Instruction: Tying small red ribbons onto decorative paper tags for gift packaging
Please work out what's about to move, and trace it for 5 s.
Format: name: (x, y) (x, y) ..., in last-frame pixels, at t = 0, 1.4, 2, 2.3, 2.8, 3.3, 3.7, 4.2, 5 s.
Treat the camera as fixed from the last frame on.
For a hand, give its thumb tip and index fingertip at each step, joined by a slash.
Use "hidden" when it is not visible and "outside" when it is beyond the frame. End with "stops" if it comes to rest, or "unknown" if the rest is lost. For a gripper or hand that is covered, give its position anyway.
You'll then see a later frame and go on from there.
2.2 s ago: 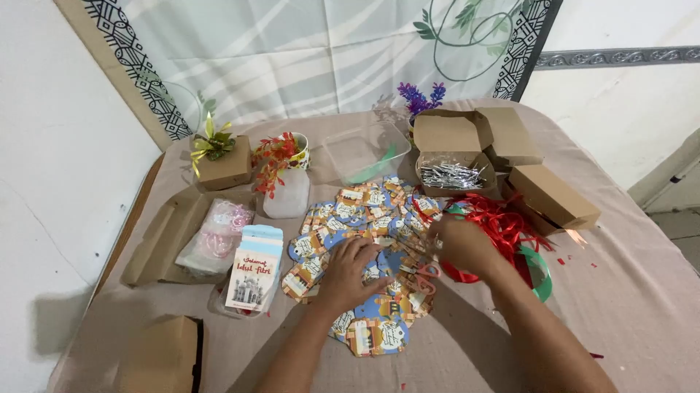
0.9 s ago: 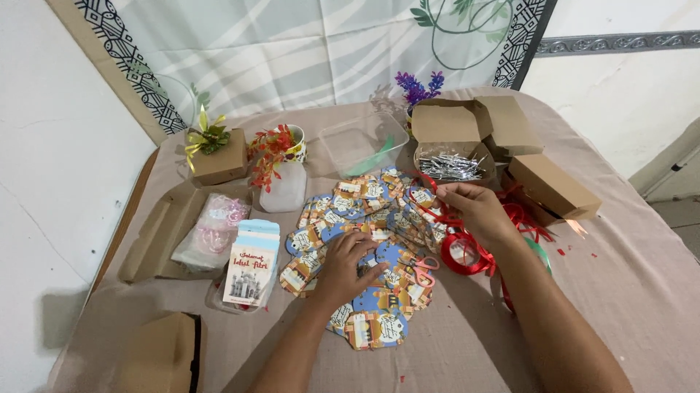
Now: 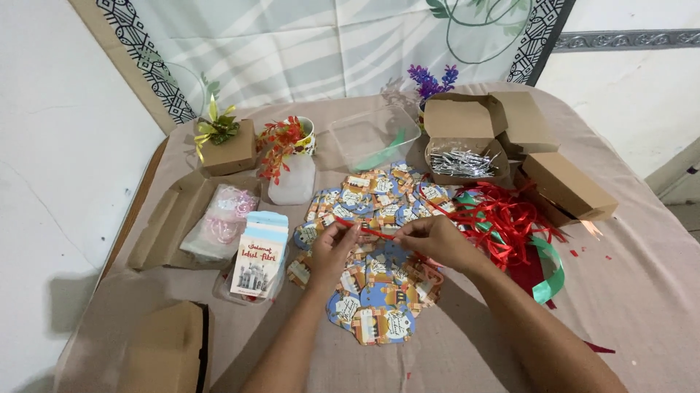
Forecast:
short red ribbon piece: (372, 231) (380, 234) (385, 217) (379, 218) (370, 232) (374, 238) (380, 233) stops
left hand: (358, 228)/(359, 232) (358, 231)/(359, 228) (370, 235)/(367, 236) (372, 236)/(372, 234) (371, 233)/(373, 229) (376, 236)/(374, 229) (373, 233)/(376, 227) (376, 235)/(370, 228) (377, 237)/(371, 227)
right hand: (399, 245)/(393, 242) (406, 240)/(403, 245) (404, 229)/(401, 227) (391, 236)/(391, 230) (383, 239)/(376, 234) (383, 245)/(379, 231) (383, 242)/(385, 235) (390, 228)/(385, 227) (385, 248)/(382, 234)

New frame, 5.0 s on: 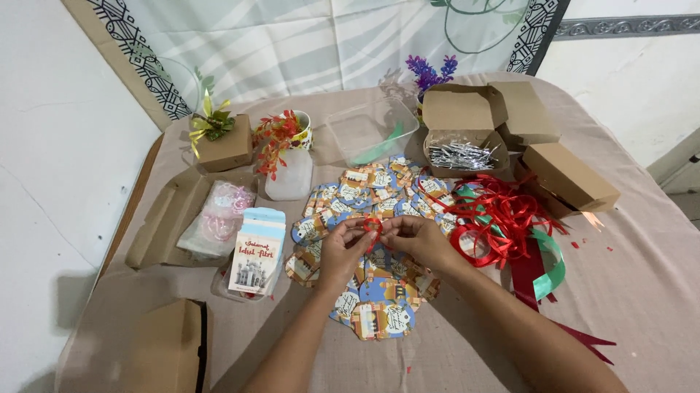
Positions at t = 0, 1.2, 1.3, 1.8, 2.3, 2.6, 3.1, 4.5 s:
left hand: (375, 232)/(369, 222) (378, 238)/(379, 242) stops

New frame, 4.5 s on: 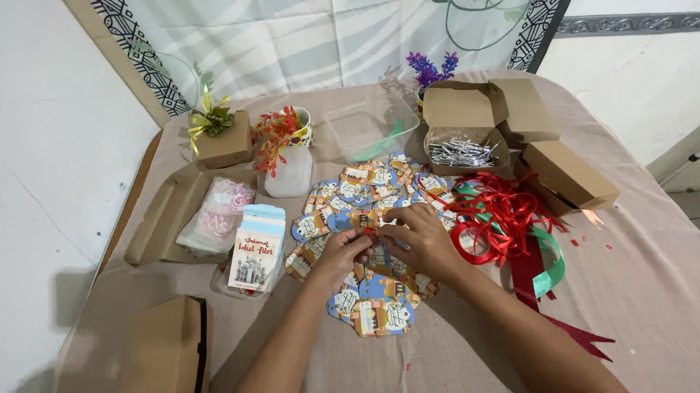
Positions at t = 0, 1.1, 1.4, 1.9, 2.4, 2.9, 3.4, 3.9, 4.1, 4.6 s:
right hand: (385, 236)/(379, 232) (404, 228)/(378, 220) (380, 237)/(382, 220) (383, 232)/(379, 229) (384, 235)/(384, 232) (413, 198)/(405, 194) (466, 145)/(468, 143) (458, 147)/(463, 155) (456, 151)/(460, 155) (469, 118)/(469, 122)

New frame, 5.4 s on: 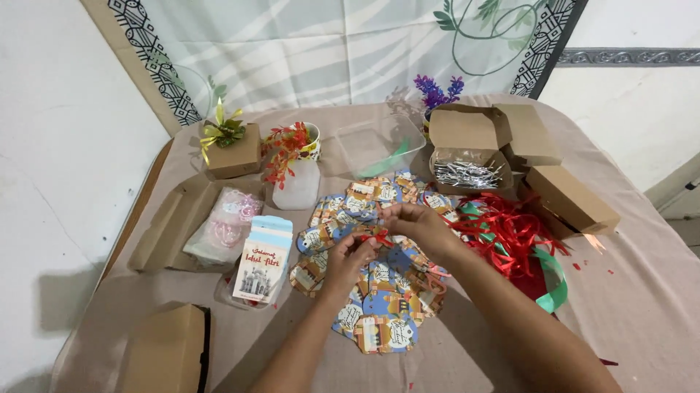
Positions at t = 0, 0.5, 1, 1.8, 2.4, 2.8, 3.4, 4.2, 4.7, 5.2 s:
short red ribbon piece: (377, 238) (375, 236) (374, 235) (371, 235) (373, 236) (376, 237) (376, 237) (361, 239) (369, 240) (364, 239)
silver twist tie: (382, 222) (377, 230) (376, 238) (375, 245) (377, 249) (379, 245) (379, 245) (370, 247) (373, 256) (372, 249)
right hand: (385, 226)/(381, 216) (381, 243)/(379, 219) (377, 242)/(380, 225) (371, 248)/(373, 233) (377, 240)/(375, 239) (377, 241)/(375, 238) (378, 240)/(376, 239) (375, 254)/(363, 239) (378, 250)/(369, 233) (377, 245)/(373, 242)

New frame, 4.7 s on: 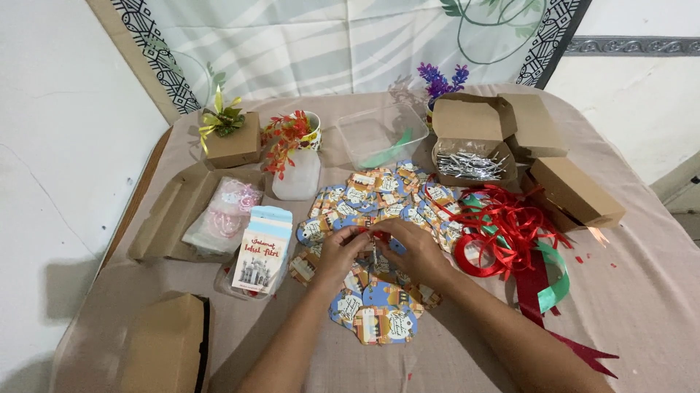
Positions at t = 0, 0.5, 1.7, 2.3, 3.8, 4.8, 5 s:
silver twist tie: (373, 248) (373, 241) (373, 232) stops

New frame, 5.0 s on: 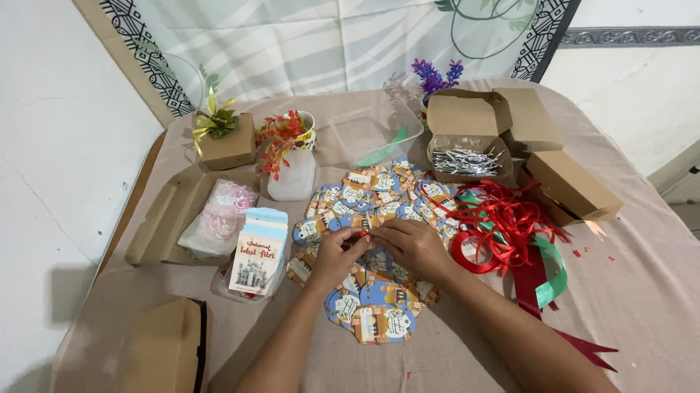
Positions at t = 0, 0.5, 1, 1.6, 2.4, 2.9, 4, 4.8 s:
short red ribbon piece: (362, 233) (364, 233) (365, 234) (366, 234) (361, 229) (363, 231) (362, 230) (377, 241)
right hand: (376, 236)/(371, 231) (375, 236)/(370, 230) (377, 234)/(373, 231) (378, 234)/(372, 232) (377, 236)/(372, 230) (378, 235)/(369, 229) (373, 236)/(372, 231) (385, 233)/(384, 245)

